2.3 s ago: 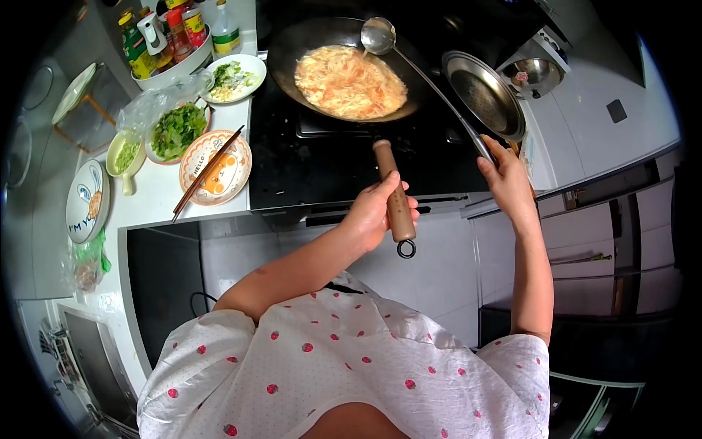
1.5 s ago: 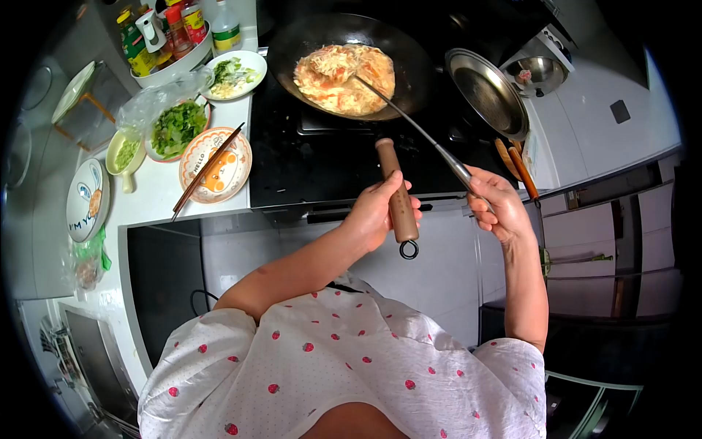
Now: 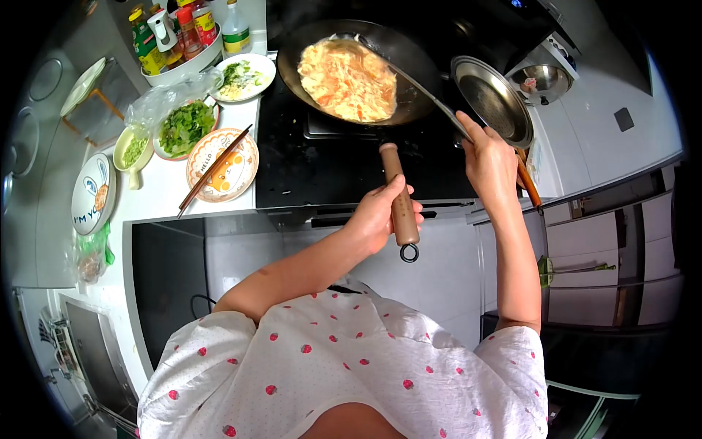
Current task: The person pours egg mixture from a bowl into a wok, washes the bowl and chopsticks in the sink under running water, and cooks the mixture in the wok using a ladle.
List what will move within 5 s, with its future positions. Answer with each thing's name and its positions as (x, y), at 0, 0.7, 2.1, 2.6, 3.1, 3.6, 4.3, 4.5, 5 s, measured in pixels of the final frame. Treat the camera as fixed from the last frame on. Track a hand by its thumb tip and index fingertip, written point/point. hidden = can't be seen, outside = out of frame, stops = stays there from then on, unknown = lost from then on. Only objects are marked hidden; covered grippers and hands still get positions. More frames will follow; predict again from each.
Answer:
long metal ladle: (415, 83) (453, 121) (469, 126) (411, 114) (428, 90) (402, 122) (446, 92) (442, 88) (393, 115)
right hand: (469, 143)/(462, 115) (535, 198)/(531, 165) (553, 211)/(552, 180) (487, 175)/(478, 146) (477, 156)/(478, 131) (452, 164)/(441, 155) (492, 173)/(497, 145) (484, 160)/(488, 132) (443, 160)/(433, 150)

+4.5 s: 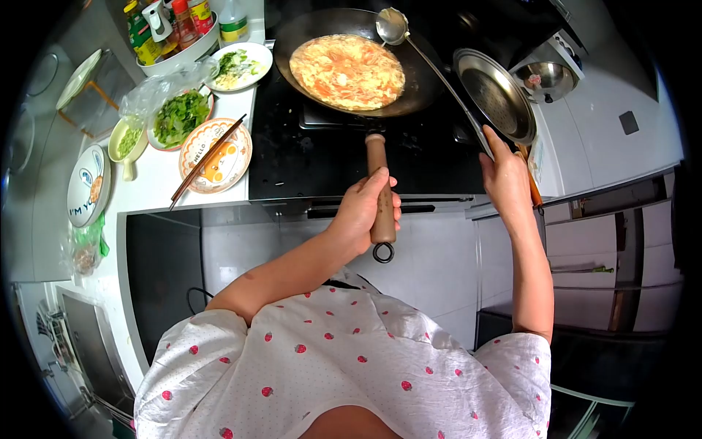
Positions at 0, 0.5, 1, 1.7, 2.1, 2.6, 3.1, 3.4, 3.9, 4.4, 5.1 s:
long metal ladle: (442, 79) (389, 106) (435, 95) (440, 123) (409, 121) (437, 88) (396, 112) (410, 108) (435, 100) (414, 85) (426, 93)
right hand: (485, 156)/(489, 126) (441, 154)/(431, 143) (491, 175)/(486, 156) (507, 183)/(504, 164) (488, 167)/(473, 160) (484, 158)/(486, 135) (459, 161)/(448, 154) (475, 177)/(464, 165) (486, 176)/(487, 159) (465, 152)/(468, 131) (489, 169)/(485, 153)

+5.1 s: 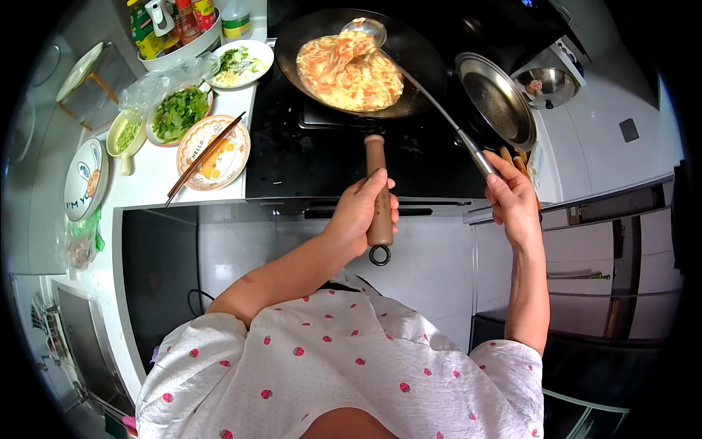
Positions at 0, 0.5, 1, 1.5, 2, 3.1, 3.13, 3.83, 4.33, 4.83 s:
long metal ladle: (428, 95) (446, 94) (451, 121) (402, 120) (428, 87) (445, 86) (445, 86) (422, 96) (431, 79) (404, 94)
right hand: (489, 174)/(485, 157) (501, 174)/(501, 156) (510, 181)/(511, 162) (450, 166)/(440, 166) (472, 160)/(476, 133) (488, 169)/(491, 139) (487, 168)/(489, 139) (472, 173)/(465, 153) (474, 165)/(476, 139) (440, 163)/(441, 144)

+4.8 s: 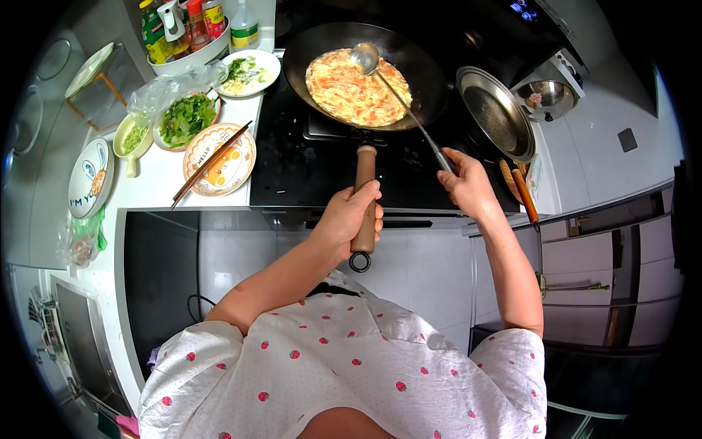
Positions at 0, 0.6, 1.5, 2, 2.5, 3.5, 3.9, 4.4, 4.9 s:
long metal ladle: (406, 108) (419, 116) (432, 150) (413, 126) (440, 103) (441, 107) (434, 141) (436, 107) (413, 109)
right hand: (440, 174)/(441, 156) (465, 184)/(456, 167) (481, 190)/(466, 183) (461, 201)/(453, 179) (476, 178)/(479, 153) (480, 186)/(484, 156) (472, 184)/(464, 171) (477, 182)/(480, 155) (470, 178)/(463, 144)

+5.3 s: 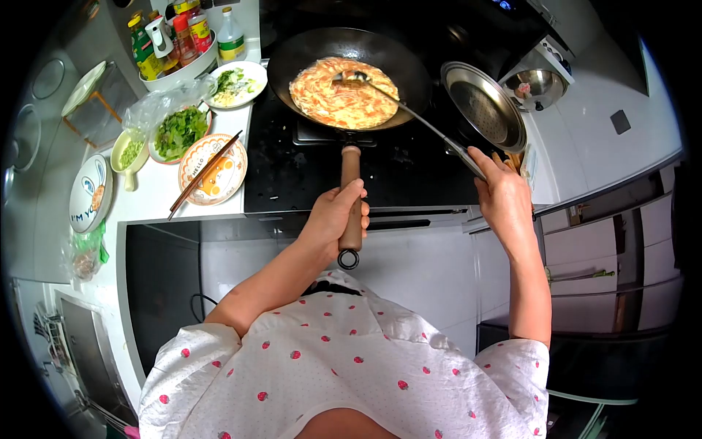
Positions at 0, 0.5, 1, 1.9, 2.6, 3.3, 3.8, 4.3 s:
long metal ladle: (415, 115) (378, 95) (426, 123) (422, 95) (412, 132) (419, 101) (393, 138) (393, 120)
black wok with wooden handle: (349, 82) (348, 84) (347, 85) (347, 84) (335, 90) (346, 83) (348, 81) hidden
right hand: (481, 178)/(473, 147) (437, 157)/(428, 126) (513, 196)/(509, 162) (469, 154)/(470, 132) (495, 193)/(491, 165) (464, 157)/(466, 138) (445, 181)/(449, 188) (426, 174)/(424, 164)

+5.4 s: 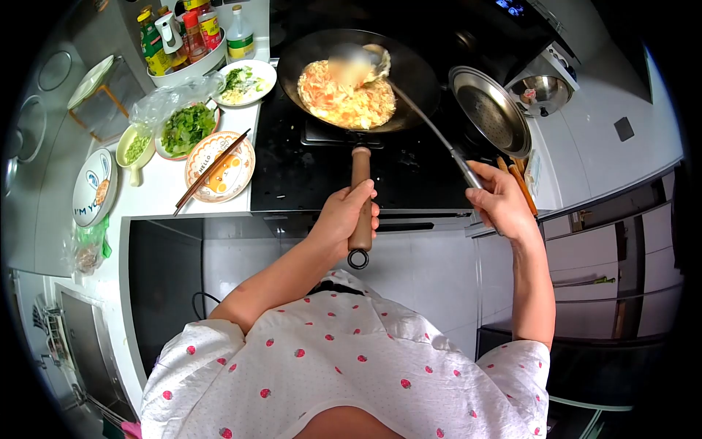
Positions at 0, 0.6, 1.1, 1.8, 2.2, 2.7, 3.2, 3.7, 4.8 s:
long metal ladle: (426, 120) (418, 125) (403, 99) (401, 133) (432, 101) (436, 145) (412, 105) (421, 128) (390, 125)
right hand: (469, 194)/(466, 169) (485, 200)/(480, 170) (452, 163)/(450, 134) (446, 178)/(433, 168) (474, 171)/(475, 144) (497, 197)/(487, 178) (460, 162)/(456, 142) (461, 175)/(457, 161) (432, 165)/(420, 153)

